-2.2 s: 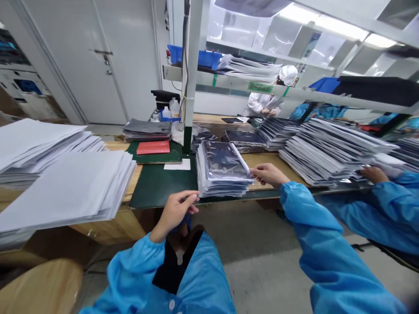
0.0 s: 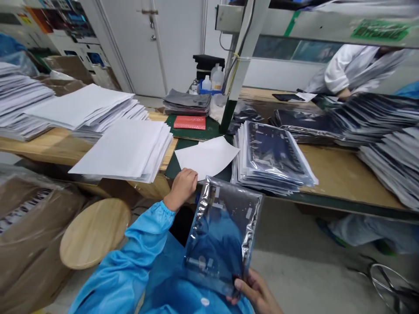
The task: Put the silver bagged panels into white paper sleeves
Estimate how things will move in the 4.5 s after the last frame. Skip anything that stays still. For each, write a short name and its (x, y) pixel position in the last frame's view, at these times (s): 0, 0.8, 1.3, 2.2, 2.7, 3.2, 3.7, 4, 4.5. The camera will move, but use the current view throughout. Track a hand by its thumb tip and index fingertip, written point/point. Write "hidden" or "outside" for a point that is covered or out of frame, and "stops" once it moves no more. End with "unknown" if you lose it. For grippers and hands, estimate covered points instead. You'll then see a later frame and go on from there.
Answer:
silver bagged panel: (224, 234) (217, 247) (208, 231) (208, 209) (188, 173) hidden hidden hidden hidden
white paper sleeve: (206, 157) (200, 170) (195, 174) (190, 186) (173, 147) (185, 144) (186, 147) (185, 144) (189, 145)
left hand: (196, 179)/(199, 178) (182, 186)/(186, 184) (170, 198)/(164, 188) (175, 204)/(171, 195) (168, 169)/(160, 157) (168, 163)/(158, 152) (171, 162)/(163, 156) (166, 159)/(155, 155) (168, 158)/(140, 140)
right hand: (235, 279)/(231, 282) (235, 289)/(229, 292) (212, 272)/(204, 269) (188, 233)/(185, 231) (229, 150)/(233, 139) (233, 145)/(228, 144) (222, 151)/(220, 150) (233, 146)/(229, 142) (227, 149)/(229, 144)

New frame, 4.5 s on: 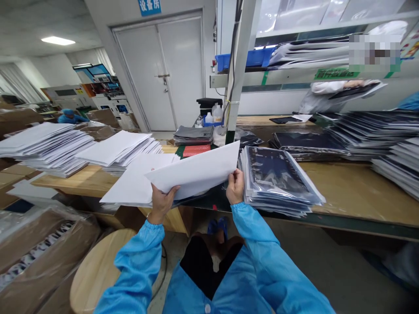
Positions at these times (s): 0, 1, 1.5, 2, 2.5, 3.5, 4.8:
white paper sleeve: (196, 172) (198, 169) (204, 184) (199, 181) (206, 208) (140, 167) (147, 176)
left hand: (179, 184)/(156, 170) (183, 180)/(164, 168) (185, 192)/(179, 187) (184, 190)/(181, 191) (187, 212)/(185, 215) (139, 195)/(140, 200) (165, 161)/(166, 158)
right hand: (230, 173)/(232, 168) (234, 171)/(234, 168) (228, 180)/(229, 171) (226, 176)/(227, 174) (237, 217)/(237, 217) (214, 240)/(206, 227) (228, 263)/(223, 253)

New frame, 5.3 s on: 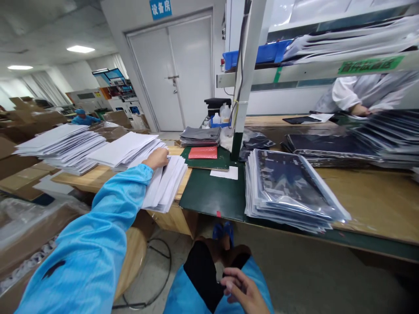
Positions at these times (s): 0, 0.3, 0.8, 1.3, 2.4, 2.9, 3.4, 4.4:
white paper sleeve: (150, 177) (151, 177) (136, 183) stops
silver bagged panel: (295, 181) (295, 181) (295, 181) (295, 181) (292, 176) (294, 173) (299, 169) (229, 276)
white paper sleeve: hidden hidden hidden hidden hidden (279, 191) (280, 190) (216, 186)
right hand: (228, 280)/(223, 274) (228, 282)/(222, 277) (270, 263)/(264, 259) (342, 211)/(344, 216) (331, 195)/(326, 195) (338, 187)/(334, 189) (335, 178)/(347, 178) outside/(238, 313)

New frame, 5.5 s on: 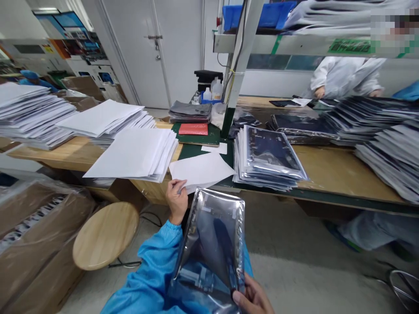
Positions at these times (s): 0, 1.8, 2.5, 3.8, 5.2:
silver bagged panel: (211, 249) (205, 198) (192, 169) hidden hidden
white paper sleeve: (201, 171) (186, 166) (195, 152) (200, 175) (203, 232)
left hand: (182, 186)/(187, 181) (175, 190)/(170, 184) (173, 162)/(171, 164) (192, 189)/(192, 195) (188, 199)/(188, 203)
right hand: (235, 291)/(226, 272) (195, 214)/(194, 213) (225, 146)/(224, 146) (210, 186)/(211, 184) (225, 231)/(221, 236)

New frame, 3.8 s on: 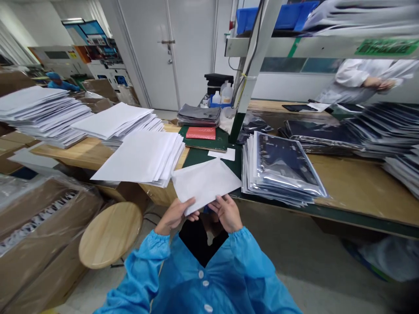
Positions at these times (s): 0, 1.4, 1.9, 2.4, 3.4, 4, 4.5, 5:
white paper sleeve: (206, 183) (205, 247) (207, 248) (208, 212) (208, 190) (136, 157) stops
left hand: (196, 197)/(197, 203) (192, 207)/(191, 212) (194, 224)/(199, 220) (196, 220)/(198, 217) (204, 211)/(205, 209) (129, 181)/(107, 179) (219, 205)/(221, 201) (254, 175)/(257, 172)
right hand: (216, 195)/(217, 192) (230, 247)/(225, 250) (232, 239)/(227, 231) (225, 254)/(221, 253) (220, 223)/(214, 227) (224, 235)/(221, 238) (334, 185)/(334, 194) (309, 180)/(320, 187)

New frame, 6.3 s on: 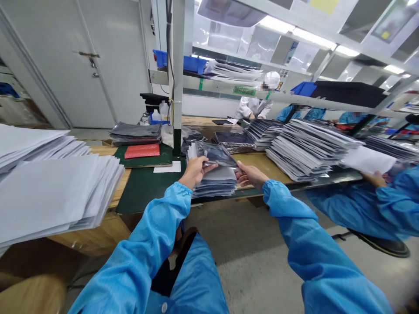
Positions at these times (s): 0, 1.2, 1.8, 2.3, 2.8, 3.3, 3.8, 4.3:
silver bagged panel: (216, 154) (233, 187) (181, 257) (177, 274) (170, 259) (167, 240) (166, 240) (173, 229)
white paper sleeve: (216, 174) (173, 171) (160, 181) (155, 188) (151, 198) (150, 205) (146, 205) (146, 206)
left hand: (210, 159)/(204, 158) (137, 171)/(141, 171) (150, 211)/(153, 210) (138, 208)/(140, 207) (127, 232)/(131, 223) (120, 251)/(117, 251) (113, 259)/(114, 254) (136, 265)/(128, 264)
right hand: (236, 161)/(235, 171) (242, 223)/(239, 204) (199, 292)/(199, 264) (199, 307)/(199, 276) (183, 297)/(182, 271) (164, 270)/(171, 255) (164, 268)/(173, 254) (156, 259)/(165, 241)

